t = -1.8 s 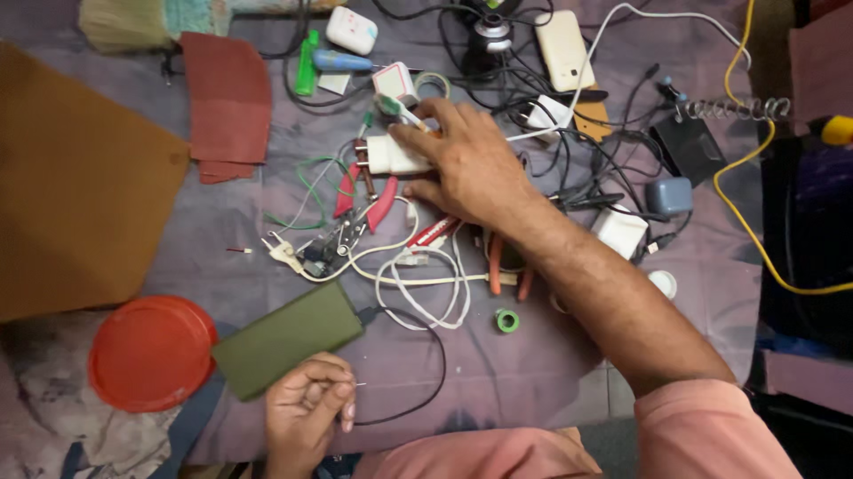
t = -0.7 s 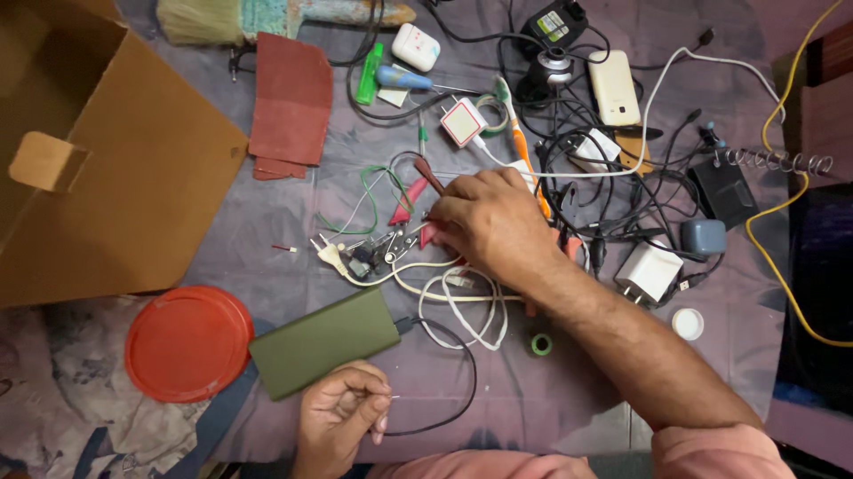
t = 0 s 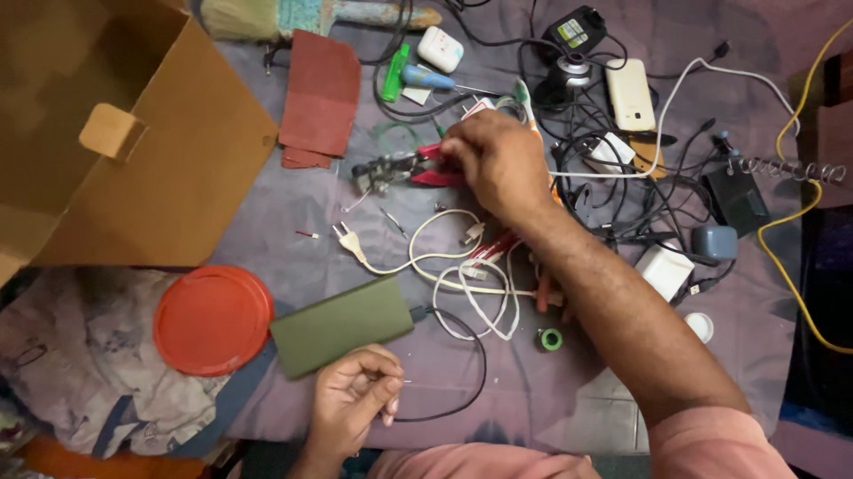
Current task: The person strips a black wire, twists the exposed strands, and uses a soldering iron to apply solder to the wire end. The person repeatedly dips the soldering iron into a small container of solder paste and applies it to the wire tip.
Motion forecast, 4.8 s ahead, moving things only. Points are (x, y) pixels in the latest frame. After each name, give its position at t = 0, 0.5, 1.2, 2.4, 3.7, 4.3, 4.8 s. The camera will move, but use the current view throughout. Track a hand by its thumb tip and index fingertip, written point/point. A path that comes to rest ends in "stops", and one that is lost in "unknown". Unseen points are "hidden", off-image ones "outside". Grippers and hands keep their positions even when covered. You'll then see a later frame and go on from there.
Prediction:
black USB cable: (485, 362) (484, 363) (483, 377) (477, 381) (503, 394) (507, 396) (508, 398)
small clear LED: hidden hidden hidden hidden (531, 395) (530, 424) (525, 428)
short thin wire piece: (392, 221) (392, 221) (306, 155) hidden hidden hidden hidden
thin green wire: (393, 140) (401, 234) stops
left hand: (396, 381)/(395, 375) (397, 385)/(395, 379) (404, 397)/(402, 391) (403, 393)/(403, 388) (492, 427)/(495, 411) (514, 443)/(519, 426) (511, 442)/(513, 430)
right hand: (446, 147)/(449, 144) (423, 184)/(429, 168) (329, 179)/(321, 148) (377, 197)/(402, 186) (547, 406)/(538, 384) (548, 429)/(539, 412) (538, 431)/(536, 416)

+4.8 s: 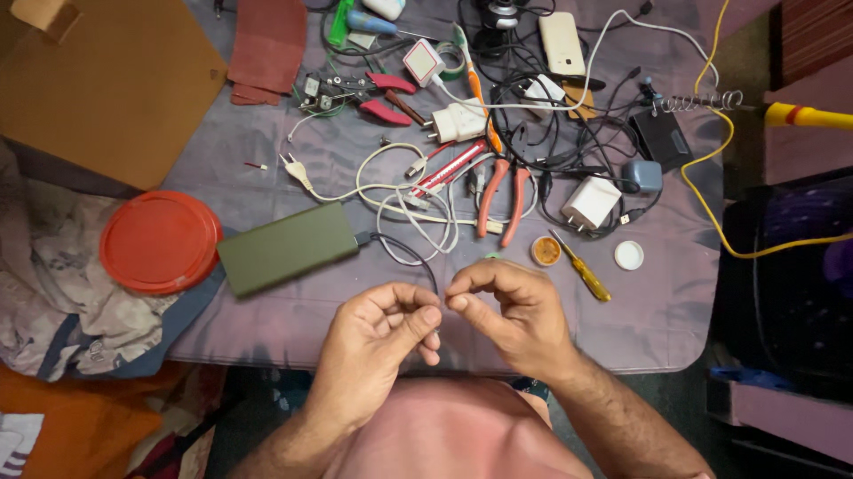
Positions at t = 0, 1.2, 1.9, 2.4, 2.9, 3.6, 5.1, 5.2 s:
small clear LED: (446, 302) (445, 309) (446, 298) (444, 288) (444, 282) (443, 284) (437, 280) (437, 280)
left hand: (432, 312)/(438, 308) (434, 318)/(442, 314) (428, 307)/(436, 306) (425, 302)/(433, 295) stops
right hand: (458, 303)/(457, 292) (453, 307)/(453, 299) (455, 314)/(449, 281) (450, 304)/(462, 277) (447, 295)/(465, 282) (446, 297)/(466, 283) (444, 288)/(443, 272) (444, 288)/(442, 274)

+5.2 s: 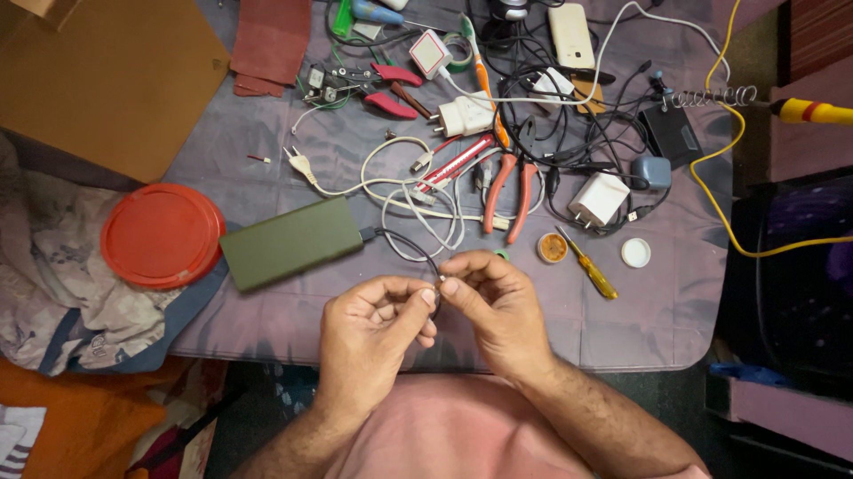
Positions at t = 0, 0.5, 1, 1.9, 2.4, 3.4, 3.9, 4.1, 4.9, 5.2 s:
right hand: (448, 285)/(446, 271) (449, 284)/(448, 272) (448, 287)/(448, 275) (455, 285)/(454, 284) (454, 288)/(452, 288) (453, 298)/(450, 279) (440, 304)/(452, 276) (437, 303)/(450, 274) (434, 297)/(450, 273) (436, 294)/(454, 271)

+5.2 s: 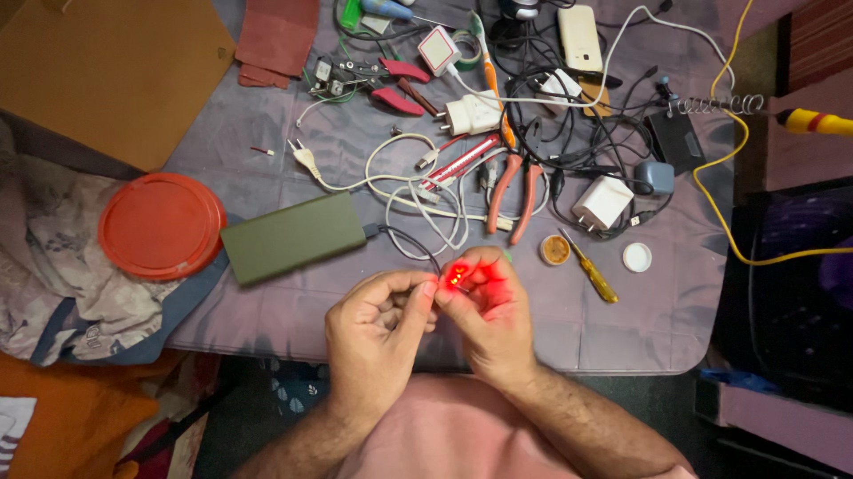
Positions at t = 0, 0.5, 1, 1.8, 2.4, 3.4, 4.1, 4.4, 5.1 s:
black USB cable: (435, 265) (435, 263) (435, 265) (456, 299) (467, 303) (424, 243) (439, 250) stops
small clear LED: (456, 277) (454, 277) (456, 279) (452, 271) (473, 262) (504, 273) (498, 287) (506, 293) (497, 306)
left hand: (427, 289)/(430, 280) (427, 288)/(430, 279) (430, 287)/(432, 278) (431, 277)/(434, 270) (451, 268)/(453, 263) (476, 280)/(478, 274) (479, 297)/(487, 274) (477, 305)/(470, 260) (490, 323)/(485, 274)
right hand: (444, 293)/(461, 270) (443, 293)/(460, 268) (447, 296)/(460, 267) (451, 372)/(456, 349) (436, 389)/(439, 364) (504, 296)/(514, 256) (508, 295)/(507, 276) (519, 298)/(518, 273) (507, 311)/(515, 302)

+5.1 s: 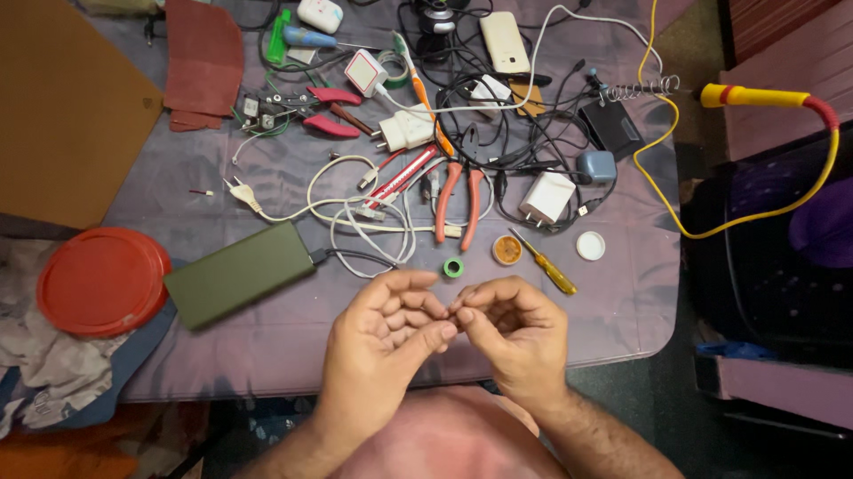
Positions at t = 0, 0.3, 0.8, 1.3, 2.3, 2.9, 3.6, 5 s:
black USB cable: (380, 262) (401, 271) (402, 275) (404, 287) (403, 290) (406, 293) (408, 290) (419, 277)
small clear LED: (454, 309) (457, 317) (457, 319) (470, 317) (467, 320) (469, 335) (473, 329) (483, 317)
left hand: (444, 328)/(434, 279) (442, 324)/(445, 318) (430, 320)/(431, 316) (445, 339)/(449, 332) (446, 336)/(444, 321) (460, 345)/(454, 331) (457, 335)/(450, 324) (467, 326)/(459, 316)
right hand: (465, 313)/(472, 302) (470, 319)/(478, 311) (477, 327)/(476, 314) (483, 323)/(483, 301) (476, 329)/(477, 307) (480, 336)/(479, 327) (480, 327)/(486, 319) (479, 328)/(490, 297)

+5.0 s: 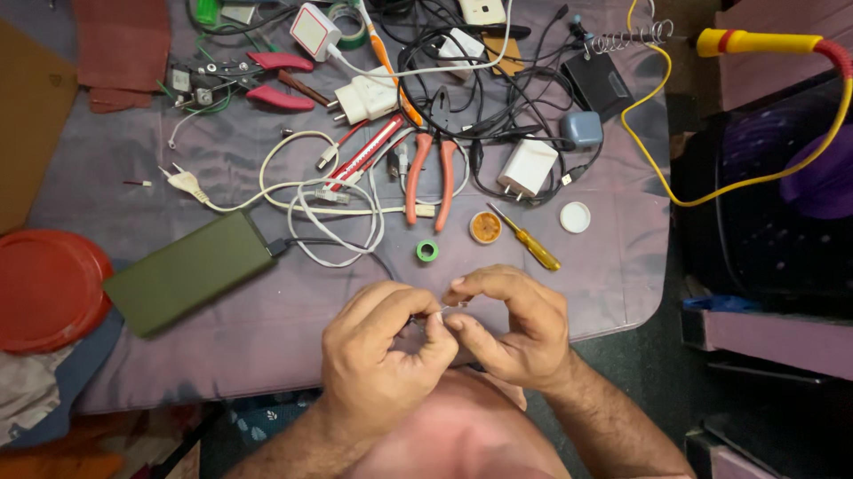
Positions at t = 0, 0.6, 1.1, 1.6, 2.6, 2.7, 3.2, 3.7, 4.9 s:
yellow soldering iron: (736, 41) (736, 41) (750, 35) outside (658, 254) (648, 272) (609, 292) (607, 304) (615, 325)
small clear LED: (456, 305) (448, 290) (429, 273) (421, 265) (416, 224) (418, 221) (412, 222) (413, 223) (421, 221)
left hand: (439, 315)/(430, 306) (418, 303)/(413, 291) (403, 285)/(396, 279) (396, 278)/(388, 271) (390, 245)/(380, 241) (395, 245)/(384, 241) (395, 241)/(385, 237) stops
right hand: (454, 315)/(463, 282) (666, 116)/(700, 97) (747, 8)/(746, 13) outside (717, 228)/(659, 242) (713, 256)/(651, 263) (664, 283)/(615, 278) (653, 299)/(610, 287) (651, 334)/(617, 306)

